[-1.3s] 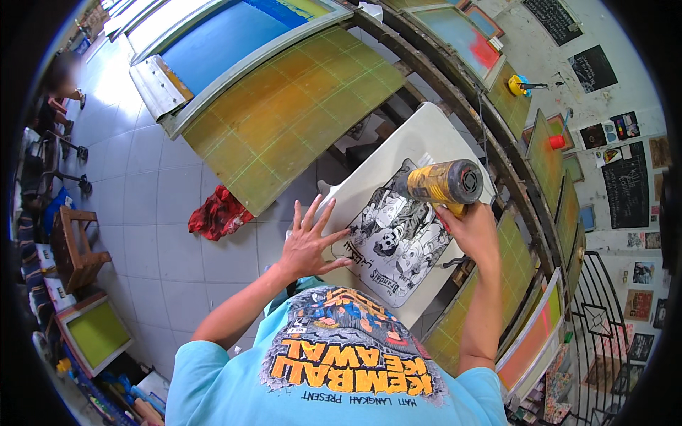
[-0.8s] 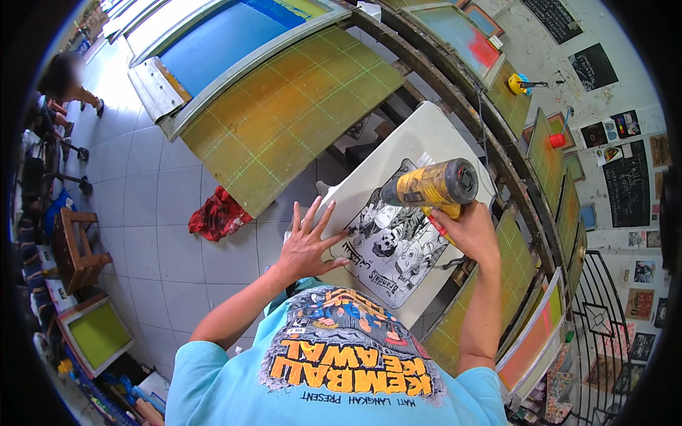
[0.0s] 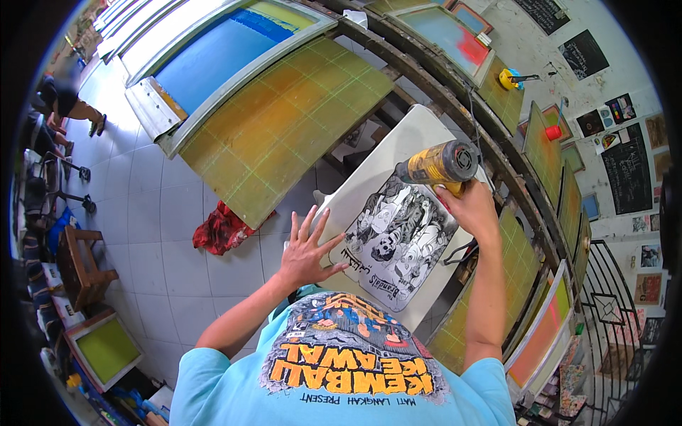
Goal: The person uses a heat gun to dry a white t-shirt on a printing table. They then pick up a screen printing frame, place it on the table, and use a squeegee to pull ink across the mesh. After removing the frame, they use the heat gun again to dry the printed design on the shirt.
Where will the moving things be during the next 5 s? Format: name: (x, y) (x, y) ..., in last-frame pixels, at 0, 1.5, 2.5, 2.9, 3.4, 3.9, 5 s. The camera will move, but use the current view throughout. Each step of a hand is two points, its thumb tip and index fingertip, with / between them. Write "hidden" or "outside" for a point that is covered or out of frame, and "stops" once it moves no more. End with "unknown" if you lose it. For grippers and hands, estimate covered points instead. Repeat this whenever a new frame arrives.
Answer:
yellow and black heat gun: (439, 166) (446, 169) (452, 183) (457, 190) (461, 176) (478, 196) (493, 230)
right hand: (440, 191)/(452, 185) (445, 195)/(453, 186) (452, 209)/(461, 201) (458, 213)/(467, 206) (461, 197)/(471, 191) (473, 218)/(482, 210) (489, 250)/(497, 242)

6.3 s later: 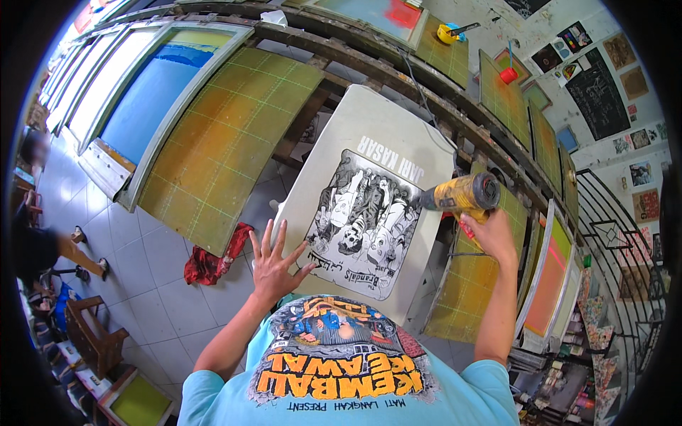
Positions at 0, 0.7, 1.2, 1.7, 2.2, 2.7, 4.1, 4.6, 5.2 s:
yellow and black heat gun: (462, 195) (466, 190) (458, 214) (444, 258) (439, 279) (424, 293) (435, 246) (405, 235) (378, 218)
right hand: (464, 219)/(472, 208) (464, 212)/(473, 203) (460, 239)/(468, 226) (447, 283)/(455, 270) (440, 307)/(448, 293) (431, 316)/(438, 301) (436, 272)/(442, 258) (413, 260)/(420, 246) (388, 248)/(394, 231)

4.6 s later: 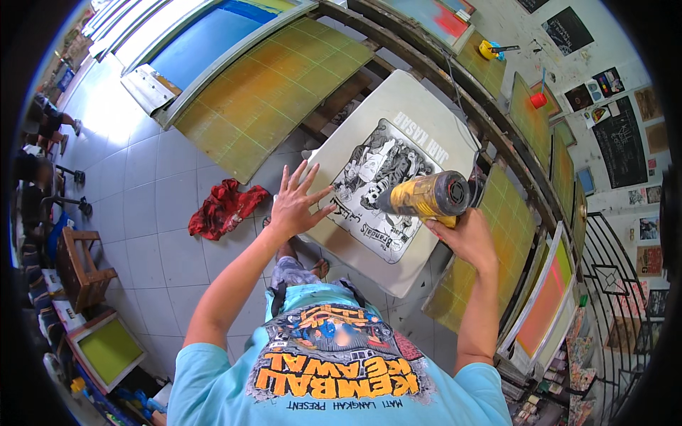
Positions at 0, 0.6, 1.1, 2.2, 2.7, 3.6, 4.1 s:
yellow and black heat gun: (427, 197) (406, 174) (383, 168) (389, 181) (381, 194) (386, 201) (411, 215)
left hand: (334, 209)/(331, 190) (332, 204)/(325, 175) (327, 202)/(318, 169) (330, 217)/(307, 168) (333, 229)/(306, 180) (339, 241)/(331, 201) (347, 250)/(344, 209)
right hand: (431, 221)/(439, 211) (411, 201)/(419, 190) (387, 197)/(396, 186) (396, 213)/(403, 199) (388, 223)/(396, 210) (393, 228)/(403, 217) (415, 244)/(424, 233)

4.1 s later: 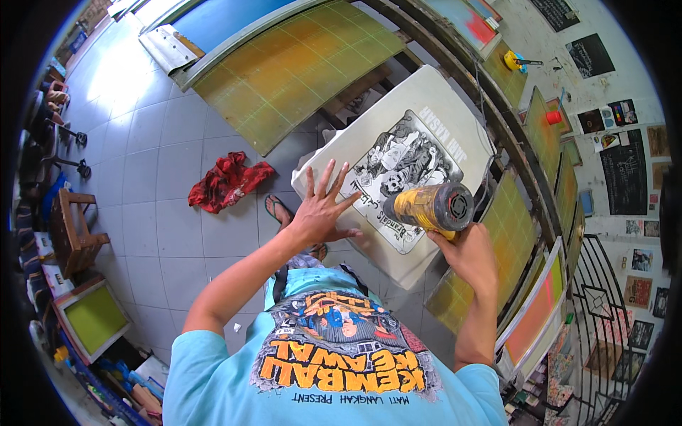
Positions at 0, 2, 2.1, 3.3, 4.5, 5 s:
yellow and black heat gun: (430, 208) (458, 246) (458, 246) (435, 153) (459, 109) (482, 146)
left hand: (360, 236)/(361, 194) (375, 255)/(381, 212) (376, 255)/(382, 211) (393, 275)/(401, 231) (384, 240)/(374, 197) (382, 240)/(375, 195)
right hand: (432, 238)/(441, 228) (457, 270)/(465, 261) (458, 271)/(465, 261) (437, 178)/(445, 172) (459, 129)/(467, 122) (482, 166)/(489, 158)

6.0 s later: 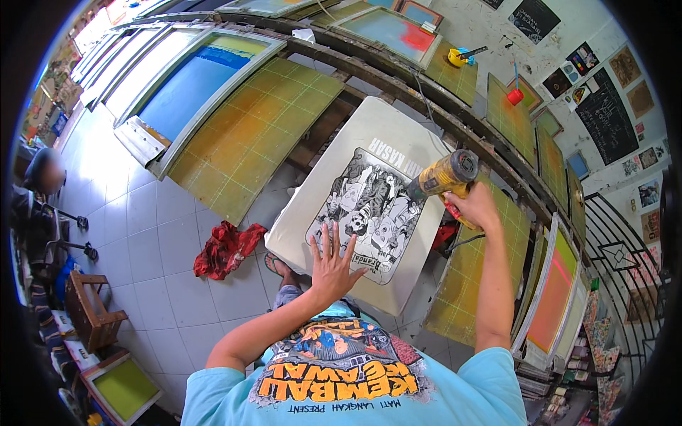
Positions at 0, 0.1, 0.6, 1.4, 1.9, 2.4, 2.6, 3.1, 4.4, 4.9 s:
yellow and black heat gun: (445, 176) (445, 176) (447, 181) (457, 186) (456, 188) (457, 187) (456, 190) (452, 208) (456, 184) (446, 170)
right hand: (448, 196)/(457, 186) (448, 197)/(457, 186) (450, 203)/(459, 193) (458, 207)/(466, 201) (459, 206)/(468, 200) (458, 206)/(466, 200) (456, 211)/(466, 205) (456, 227)/(462, 217) (456, 203)/(466, 198) (445, 191)/(454, 185)

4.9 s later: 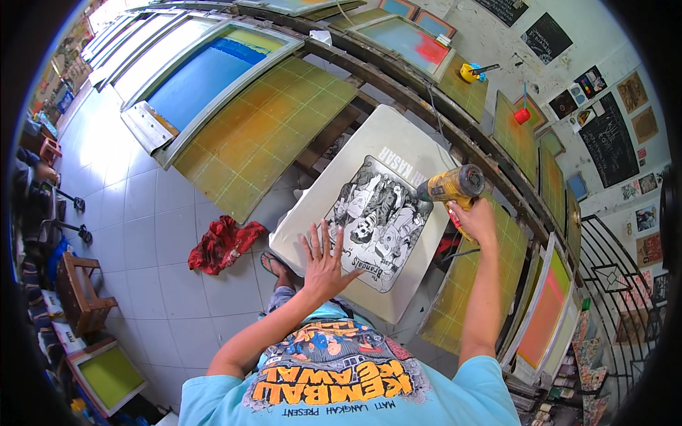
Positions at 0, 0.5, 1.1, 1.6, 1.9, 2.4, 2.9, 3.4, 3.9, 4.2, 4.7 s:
yellow and black heat gun: (454, 185) (441, 175) (430, 165) (413, 163) (405, 159) (398, 149) (407, 139) (403, 166) (411, 194) (498, 263) (501, 340)
left hand: (363, 272)/(339, 228) (357, 269)/(342, 231) (358, 269)/(346, 234) (357, 268)/(341, 229) (357, 269)/(346, 233) (356, 269)/(330, 229) (355, 266)/(344, 231) (350, 262)/(334, 228) (340, 264)/(307, 237) (363, 267)/(358, 244) (431, 270)/(435, 275)
right hand: (452, 205)/(460, 200) (442, 195)/(449, 187) (431, 186)/(439, 178) (419, 181)/(426, 173) (412, 178)/(418, 171) (403, 172)/(411, 161) (409, 158)/(415, 150) (406, 191)/(412, 179) (414, 222)/(422, 203) (492, 281)/(492, 275) (480, 348)/(478, 342)

